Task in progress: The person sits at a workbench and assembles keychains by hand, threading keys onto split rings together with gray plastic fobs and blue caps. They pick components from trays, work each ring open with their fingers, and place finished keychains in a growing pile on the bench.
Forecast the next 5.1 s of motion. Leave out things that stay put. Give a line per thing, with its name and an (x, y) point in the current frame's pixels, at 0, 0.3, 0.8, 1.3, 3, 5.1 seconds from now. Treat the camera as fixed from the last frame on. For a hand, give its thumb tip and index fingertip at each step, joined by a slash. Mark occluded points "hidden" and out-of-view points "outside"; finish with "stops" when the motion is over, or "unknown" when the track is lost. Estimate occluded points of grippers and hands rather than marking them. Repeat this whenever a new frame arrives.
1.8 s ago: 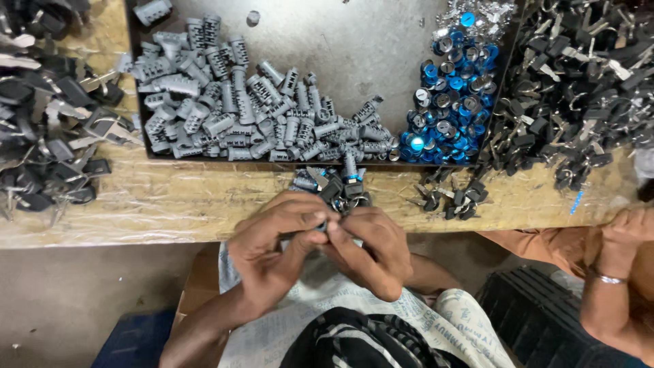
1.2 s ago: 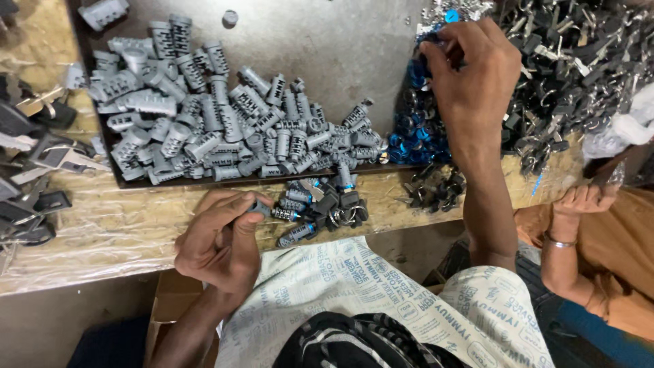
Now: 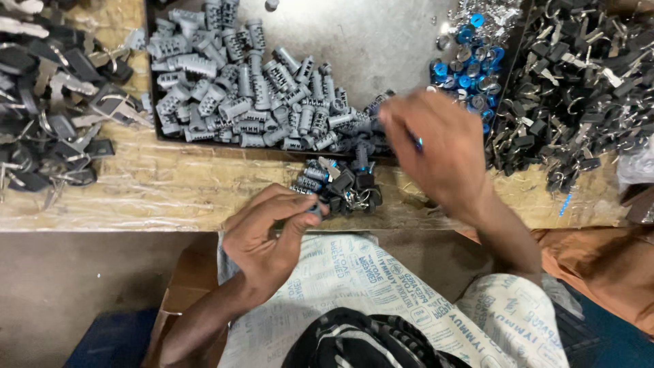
gray slotted lock cylinder: (316, 211) (343, 228) (316, 211) (291, 194) hidden hidden
blue metal cap: (418, 143) (347, 221) (320, 206) (294, 190) (339, 152) hidden
left hand: (315, 211)/(310, 199) (346, 230)/(337, 224) (354, 251)/(356, 242) (298, 194)/(297, 184) (335, 169)/(332, 149) (251, 187)/(261, 173)
right hand: (383, 115)/(388, 114) (351, 224)/(357, 216) (338, 252)/(350, 244) (336, 198)/(341, 169) (447, 44)/(441, 53) (482, 7)/(484, 8)

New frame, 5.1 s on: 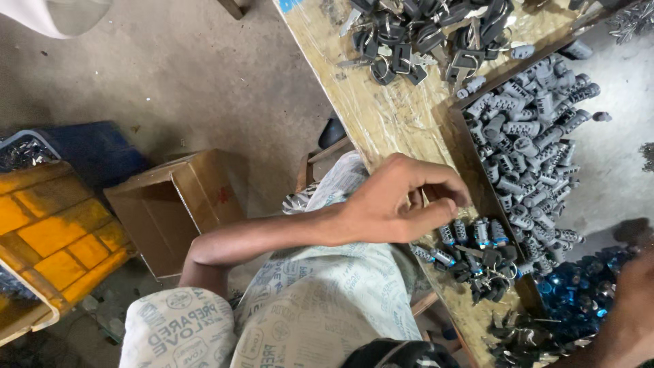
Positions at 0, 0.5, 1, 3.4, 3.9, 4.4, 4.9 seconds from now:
left hand: (443, 208)/(458, 207) (504, 289)/(502, 295) (496, 249)/(502, 250) (501, 218)/(488, 221) (492, 221)/(486, 223) (484, 222)/(482, 221) (494, 275)/(493, 276)
right hand: (649, 259)/(644, 259) (507, 282)/(515, 288) (580, 237)/(589, 224) unknown

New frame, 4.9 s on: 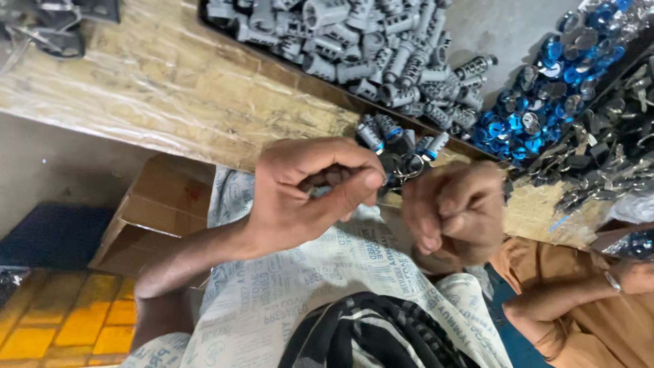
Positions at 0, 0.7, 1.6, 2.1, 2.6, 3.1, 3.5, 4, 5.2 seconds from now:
left hand: (373, 177)/(375, 176) (415, 212)/(416, 206) (405, 205)/(407, 198) (349, 155)/(350, 157) (316, 97)/(314, 98) (315, 95)/(316, 97) (316, 95)/(314, 97) (325, 120)/(333, 126) (368, 166)/(375, 161)
right hand: (459, 222)/(451, 212) (435, 212)/(420, 209) (414, 193)/(409, 190) (483, 65)/(482, 51) outside outside outside (419, 80)/(427, 77) (401, 184)/(402, 172)

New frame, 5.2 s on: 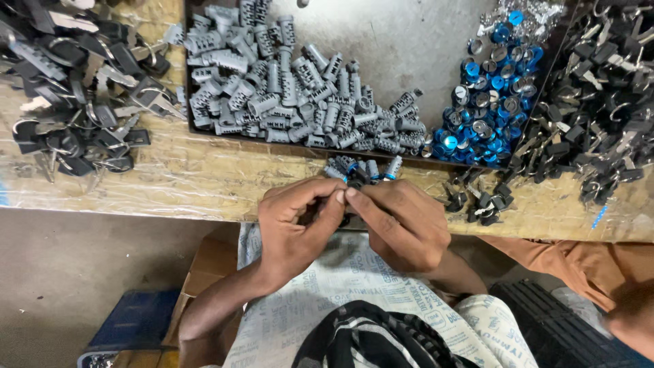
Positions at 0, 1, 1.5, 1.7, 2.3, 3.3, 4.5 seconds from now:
gray slotted lock cylinder: hidden outside (366, 199) (368, 201) (363, 197) (288, 184) (352, 233)
left hand: (342, 195)/(347, 190) (290, 165)/(298, 169) (345, 194)/(348, 205) (350, 193)/(352, 202) (355, 198)/(349, 193) (284, 177)/(276, 165) (338, 226)/(347, 218)
right hand: (371, 203)/(357, 192) outside (371, 203)/(370, 182) (377, 206)/(373, 185) (374, 208)/(372, 187) (441, 49)/(449, 44) (391, 214)/(398, 208)

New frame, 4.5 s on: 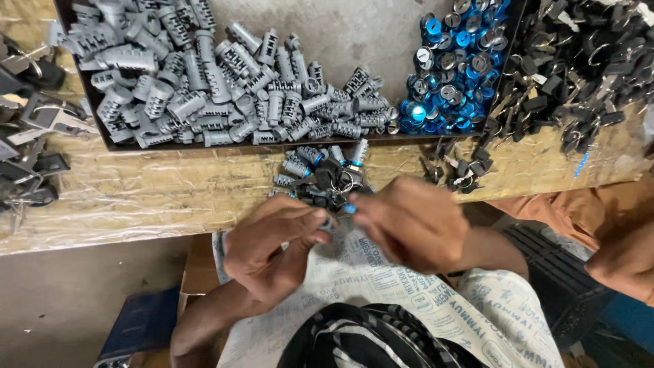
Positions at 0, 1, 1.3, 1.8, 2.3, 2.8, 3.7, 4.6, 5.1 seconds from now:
gray slotted lock cylinder: (326, 222) (272, 198) (280, 185) (284, 188) hidden hidden (320, 188) (309, 181) (302, 177)
blue metal cap: (349, 208) (277, 196) (284, 181) (290, 186) (306, 196) hidden hidden hidden hidden
black-headed keys on a ring: hidden (316, 183) (320, 179) (329, 188) (322, 189) (317, 189) (356, 189) (350, 185) (348, 182)
left hand: (308, 219)/(314, 211) (278, 201)/(275, 188) (287, 184)/(285, 169) (293, 188)/(293, 172) (298, 198)/(303, 179) (299, 193)/(302, 178) (336, 222)/(312, 190) (313, 212)/(310, 193) (274, 183)/(276, 178)
right hand: (361, 200)/(367, 193) (335, 203)/(325, 178) (333, 195)/(324, 165) (344, 181)/(339, 171) (331, 197)/(316, 179) (363, 216)/(380, 178) (374, 196)/(387, 190) (349, 174)/(352, 171) (370, 57)/(369, 33)

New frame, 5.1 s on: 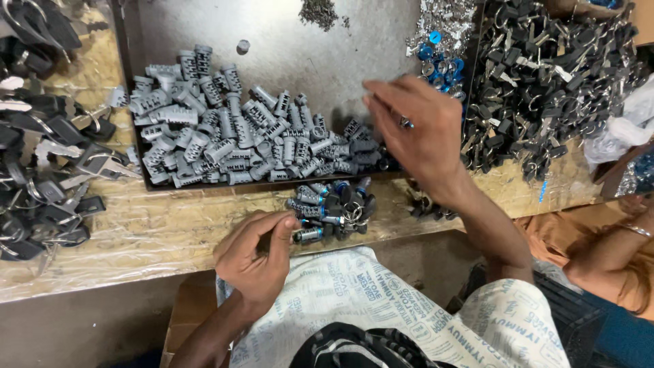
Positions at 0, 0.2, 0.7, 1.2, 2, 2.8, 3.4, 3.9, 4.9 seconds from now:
left hand: (288, 216)/(289, 212) (280, 211)/(279, 210) (322, 226)/(326, 228) (348, 227)/(349, 230) (314, 214)/(313, 218) (281, 196)/(278, 196) (274, 189)/(274, 190) (275, 192)/(280, 197) (327, 223)/(331, 220)
right hand: (365, 111)/(363, 93) (361, 58)/(365, 46) (373, 227)/(367, 223) (371, 227)/(361, 227) (358, 161)/(355, 150) (260, 1)/outside outside (312, 129)/(319, 120) (349, 230)/(341, 218)

